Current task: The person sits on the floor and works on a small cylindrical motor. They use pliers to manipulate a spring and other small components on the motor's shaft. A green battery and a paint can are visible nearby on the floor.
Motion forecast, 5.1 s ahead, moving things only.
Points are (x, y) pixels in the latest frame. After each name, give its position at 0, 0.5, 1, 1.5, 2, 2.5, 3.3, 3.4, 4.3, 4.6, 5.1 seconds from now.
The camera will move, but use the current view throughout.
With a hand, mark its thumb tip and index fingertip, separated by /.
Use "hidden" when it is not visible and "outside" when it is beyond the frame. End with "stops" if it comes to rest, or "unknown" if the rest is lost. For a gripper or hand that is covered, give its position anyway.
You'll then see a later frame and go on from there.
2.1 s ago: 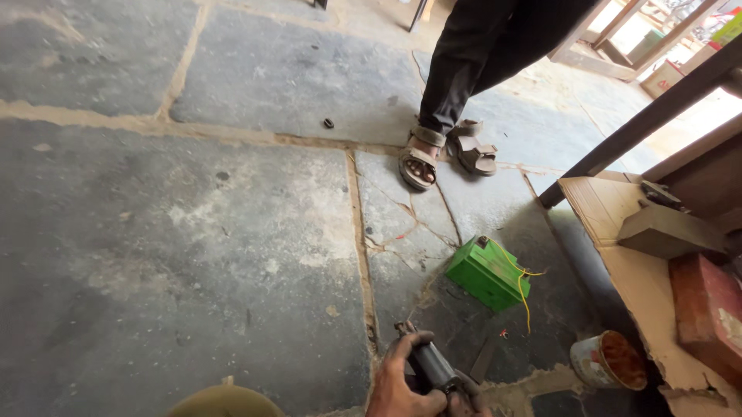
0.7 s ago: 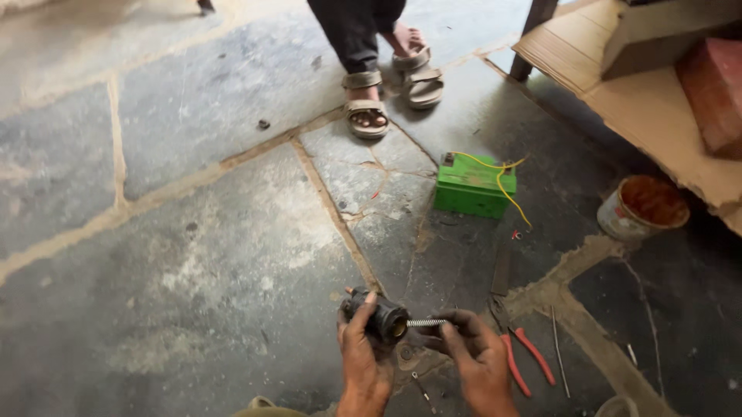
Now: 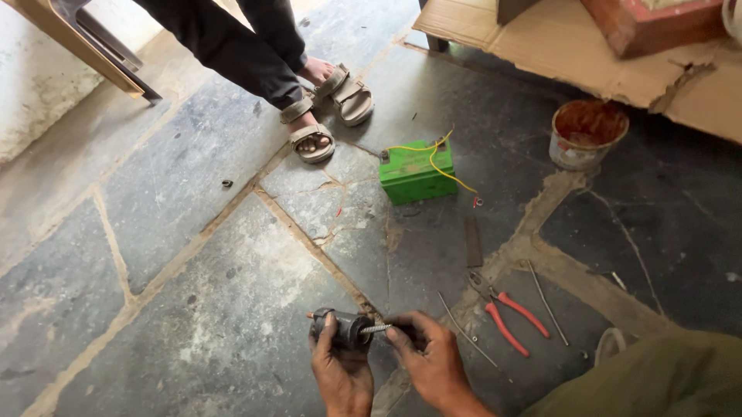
small metal coil spring: (377, 329) (409, 343) hidden hidden hidden hidden (394, 341) (387, 333) (380, 339) (375, 345) (369, 348)
left hand: (325, 319)/(321, 311) (342, 324)/(311, 310) (337, 327)/(328, 309) (343, 326)/(315, 305) (341, 325)/(318, 305) (341, 326)/(318, 307) (319, 327)/(322, 320) stops
right hand: (389, 332)/(387, 325) (417, 323)/(404, 323) (392, 337)/(389, 353) (384, 345)/(385, 355) (382, 349)/(382, 352) (382, 349)/(383, 353) (404, 316)/(394, 318) (402, 318)/(392, 317) (396, 330)/(385, 326) (390, 345)/(378, 337) (377, 346)/(377, 346)

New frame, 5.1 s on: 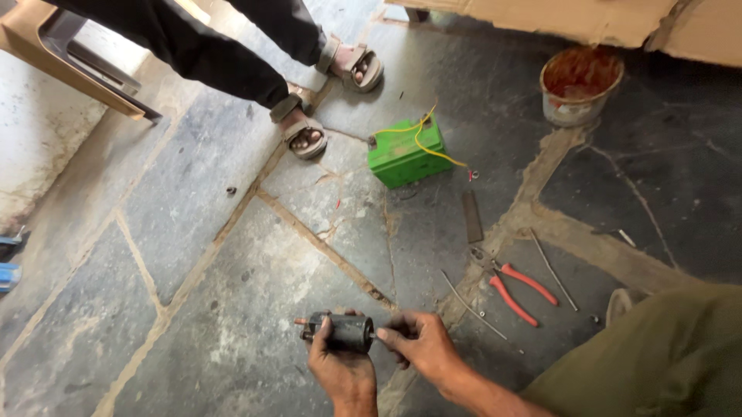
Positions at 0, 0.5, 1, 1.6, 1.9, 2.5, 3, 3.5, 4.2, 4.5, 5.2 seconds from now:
black cylindrical motor: (342, 331) (345, 327) (343, 327) (340, 332) (342, 333) (356, 313) (338, 322) (344, 319) (322, 326) (319, 331) (338, 333)
small metal coil spring: (373, 335) (378, 330) (371, 328) (353, 338) (355, 336) (371, 319) hidden hidden hidden hidden hidden
thin bent metal rod: (471, 309) (471, 309) (471, 309) (471, 309) (439, 292) (432, 294) (412, 313) (407, 341) (400, 338) (405, 334) (416, 322)
left hand: (324, 320)/(321, 312) (327, 318)/(327, 309) (322, 319)/(329, 309) (312, 318)/(313, 317) (318, 319)/(311, 318) (353, 330)/(327, 295) (328, 317)/(293, 309) (352, 315)/(315, 291) (309, 312)/(302, 297) (314, 318)/(302, 297) (311, 314)/(314, 316)
right hand: (381, 332)/(382, 332) (381, 339)/(382, 329) (389, 344)/(386, 325) (472, 312)/(465, 300) (469, 312)/(463, 301) (431, 300)/(429, 291) (405, 297)/(402, 310) (396, 330)/(392, 333) (397, 325)/(395, 317) (403, 321)/(403, 318) (430, 319)/(431, 305)

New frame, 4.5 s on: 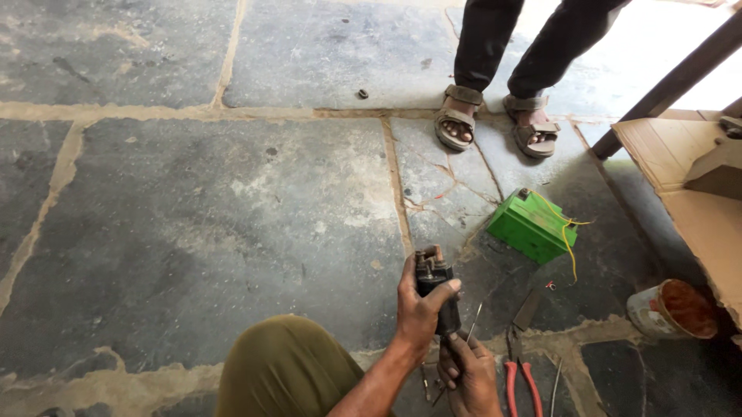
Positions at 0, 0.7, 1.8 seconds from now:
black cylindrical motor: (438, 292) (406, 298) (405, 289)
thin bent metal rod: (463, 351) (443, 344) (467, 378)
red-handled pliers: (517, 371) (517, 371) (438, 382)
left hand: (457, 282)/(442, 254) (404, 265)/(393, 266) (406, 258)/(406, 263)
right hand: (454, 337)/(450, 334) (445, 350)/(453, 341) (441, 405)/(429, 374)

